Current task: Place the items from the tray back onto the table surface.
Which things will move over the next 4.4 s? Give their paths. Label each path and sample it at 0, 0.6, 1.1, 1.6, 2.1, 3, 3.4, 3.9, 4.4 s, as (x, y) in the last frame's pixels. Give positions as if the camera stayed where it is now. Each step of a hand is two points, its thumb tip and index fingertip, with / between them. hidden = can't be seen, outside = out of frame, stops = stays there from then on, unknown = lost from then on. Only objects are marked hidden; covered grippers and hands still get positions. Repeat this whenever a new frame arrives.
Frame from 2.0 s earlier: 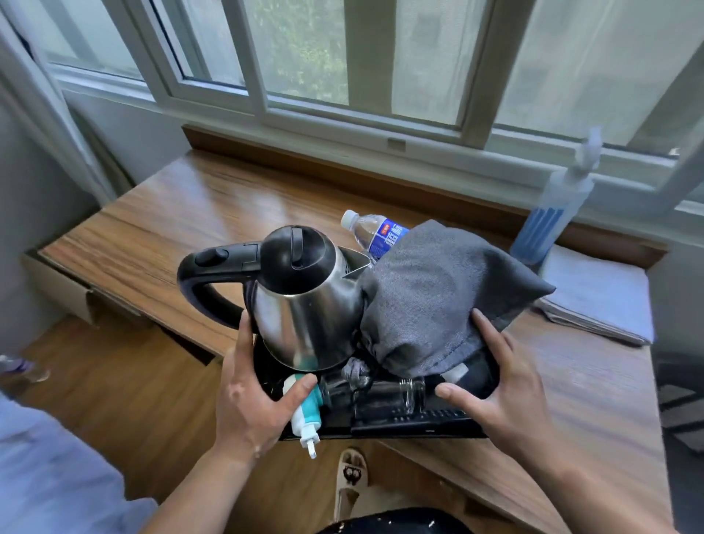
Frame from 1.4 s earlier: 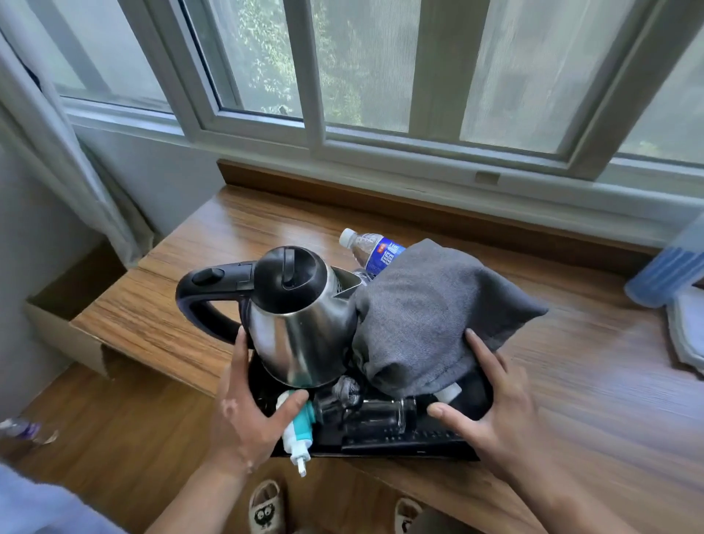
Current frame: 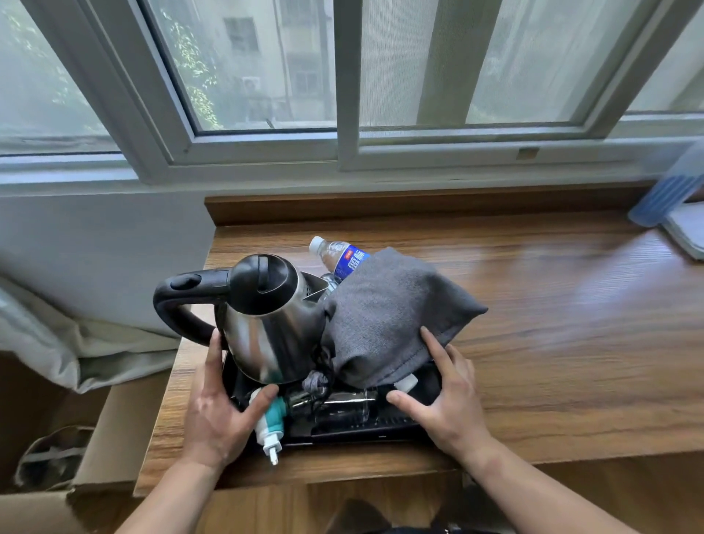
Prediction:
grey drawstring pouch: (393, 315) (393, 313) (399, 308) (399, 312) (556, 325) (594, 319) stops
water bottle with blue label: (345, 260) (354, 266) (354, 266) (354, 266) (354, 266) (354, 266) (354, 266) (359, 270) (368, 256)
water bottle with blue label: hidden (365, 332) (365, 332) (365, 332) (365, 332) (365, 332) (365, 332) (360, 325) (390, 298)
clear drinking glass: (344, 408) (356, 396) stops
black remote control: (365, 428) (381, 425) stops
left hand: (273, 386)/(218, 332) (256, 407)/(215, 337) (426, 365)/(375, 283) (395, 378)/(374, 306) (555, 398)/(539, 328) (441, 346)/(403, 288) (395, 377)/(403, 324) (384, 368)/(397, 338) (411, 326)/(404, 283)
right hand: (390, 396)/(422, 327) (462, 379)/(487, 307) (435, 314)/(424, 272) (447, 303)/(441, 286) (601, 329)/(600, 305) (623, 301)/(617, 265) (427, 302)/(422, 268) (383, 303)/(381, 266) (400, 288)/(391, 258)

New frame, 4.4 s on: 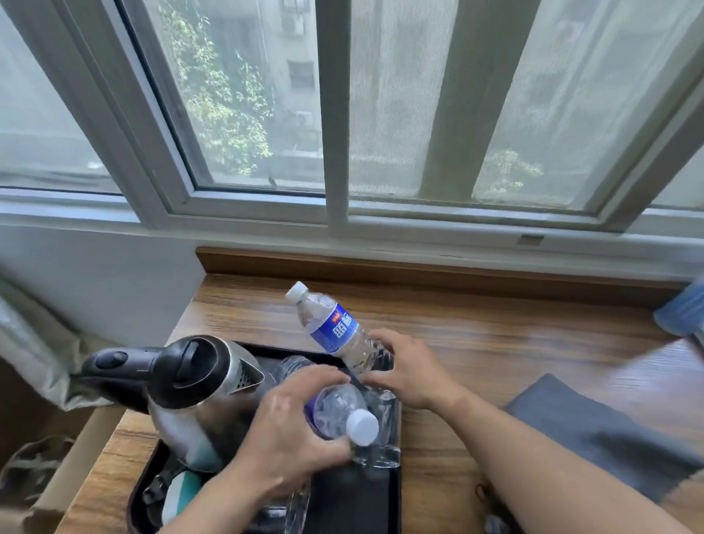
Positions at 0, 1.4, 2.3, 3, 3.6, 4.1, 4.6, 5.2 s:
water bottle with blue label: (339, 333) (379, 359) (375, 348) (379, 348) (383, 347) (382, 348) (383, 354) (381, 358)
water bottle with blue label: (328, 405) (324, 352) (328, 346) (333, 340) (336, 341) (336, 341) (335, 345) (333, 353)
left hand: (348, 442)/(352, 386) (348, 384)/(325, 360) (348, 380)/(322, 352) (346, 382)/(327, 346) (351, 380)/(331, 346) (350, 380)/(331, 346) (352, 389)/(333, 352) (297, 523)/(310, 432)
right hand: (362, 379)/(361, 340) (367, 396)/(368, 359) (357, 394)/(375, 347) (358, 393)/(376, 355) (366, 391)/(381, 353) (367, 391)/(379, 352) (368, 397)/(381, 349) (357, 494)/(365, 409)

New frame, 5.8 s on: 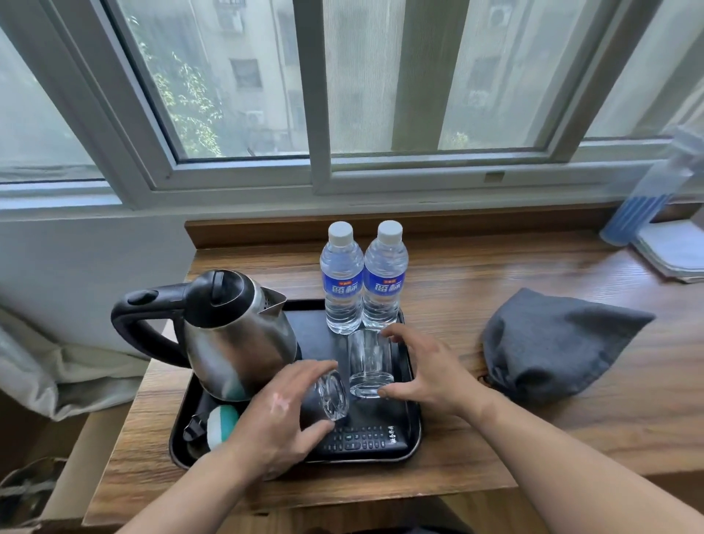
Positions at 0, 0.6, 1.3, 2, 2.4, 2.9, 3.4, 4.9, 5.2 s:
clear drinking glass: (371, 363) (382, 358) (382, 348) (380, 346) stops
clear drinking glass: (322, 396) (335, 369) (338, 357) (337, 347) (337, 342) stops
white and teal plug-in mosquito repeller: (223, 427) (223, 427) (223, 427) (223, 427) (223, 427) (223, 427) (223, 427) (299, 411) (344, 388)
left hand: (334, 425)/(338, 363) (349, 391)/(332, 337) (351, 374)/(328, 332) (337, 367)/(322, 339) (337, 360)/(321, 333) (335, 408)/(322, 358) (325, 440)/(338, 390) (323, 443)/(294, 380) (372, 406)/(341, 360)
right hand: (381, 390)/(382, 332) (387, 356)/(393, 333) (390, 326)/(391, 341) (384, 368)/(398, 334) (385, 362)/(398, 326) (401, 390)/(406, 362) (391, 439)/(390, 414) (316, 428)/(323, 380) (366, 381)/(363, 379)

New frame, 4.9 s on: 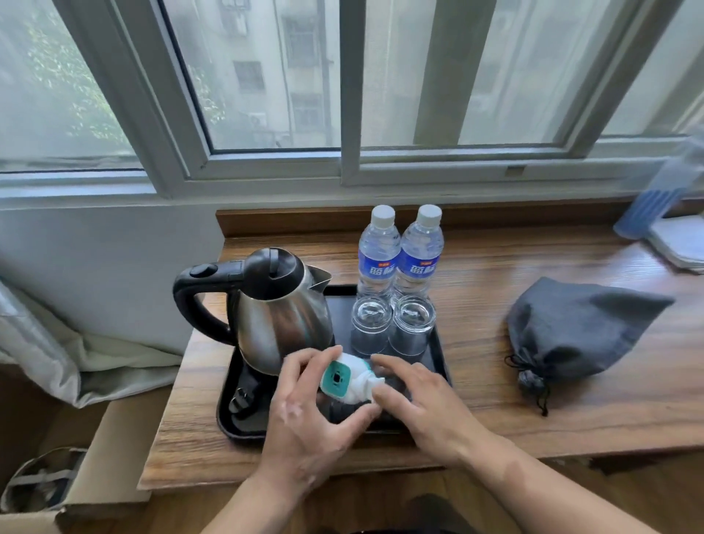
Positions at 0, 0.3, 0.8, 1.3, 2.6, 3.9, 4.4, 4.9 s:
white and teal plug-in mosquito repeller: (350, 379) (387, 361) (401, 352) (396, 347) stops
left hand: (376, 406)/(343, 351) (416, 377)/(382, 336) (413, 378)/(382, 341) (399, 371)/(376, 347) (274, 389)/(242, 329) (285, 379)/(239, 309) (290, 381)/(243, 305) (292, 377)/(244, 310)
right hand: (372, 391)/(366, 354) (409, 354)/(402, 355) (421, 348)/(430, 345) (417, 347)/(428, 339) (289, 371)/(313, 305) (303, 391)/(326, 318) (305, 382)/(331, 318) (303, 385)/(331, 319)

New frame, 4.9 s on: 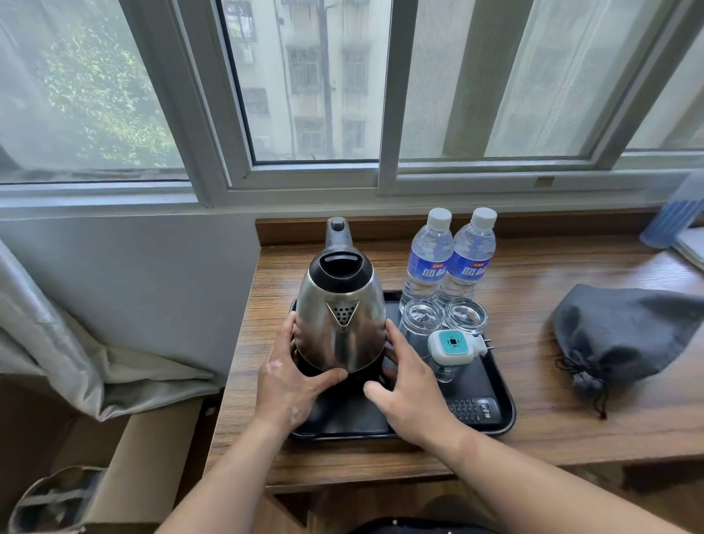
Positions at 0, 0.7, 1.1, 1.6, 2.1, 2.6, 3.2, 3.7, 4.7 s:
black plastic tray: (396, 363) (396, 363) (396, 363) (396, 363) (396, 365) (373, 345) (343, 310) (336, 295) (334, 287)
steel electric kettle: (340, 309) (341, 300) (342, 301) (342, 301) (342, 300) (326, 283) (301, 258) (295, 246) (294, 241)
water bottle with blue label: (469, 262) (469, 262) (469, 262) (469, 262) (466, 262) (445, 248) (410, 225) (397, 214) (395, 210)
water bottle with blue label: (428, 262) (428, 262) (428, 262) (428, 262) (426, 262) (407, 248) (376, 226) (366, 216) (363, 211)
clear drinking glass: (464, 320) (464, 320) (464, 320) (464, 320) (464, 320) (442, 303) (407, 275) (396, 262) (393, 256)
clear drinking glass: (421, 325) (421, 325) (421, 325) (421, 325) (419, 327) (400, 309) (370, 281) (362, 268) (359, 263)
black remote control: (459, 412) (459, 412) (459, 412) (459, 412) (447, 413) (423, 385) (386, 345) (376, 326) (373, 319)
white and teal plug-in mosquito repeller: (453, 348) (453, 348) (453, 348) (453, 348) (451, 348) (429, 327) (394, 295) (385, 280) (381, 274)
left hand: (352, 377)/(296, 312) (349, 359)/(293, 299) (340, 379)/(283, 326) (355, 445)/(288, 371) (351, 447)/(285, 379) (328, 417)/(275, 354) (298, 374)/(254, 320) (293, 355)/(252, 307) (291, 345)/(250, 299)
right hand: (366, 384)/(384, 321) (364, 370)/(374, 310) (413, 429)/(413, 348) (505, 451)/(507, 368) (486, 436)/(505, 364) (459, 404)/(480, 337) (418, 359)/(440, 305) (405, 343)/(425, 290) (401, 333)/(423, 283)

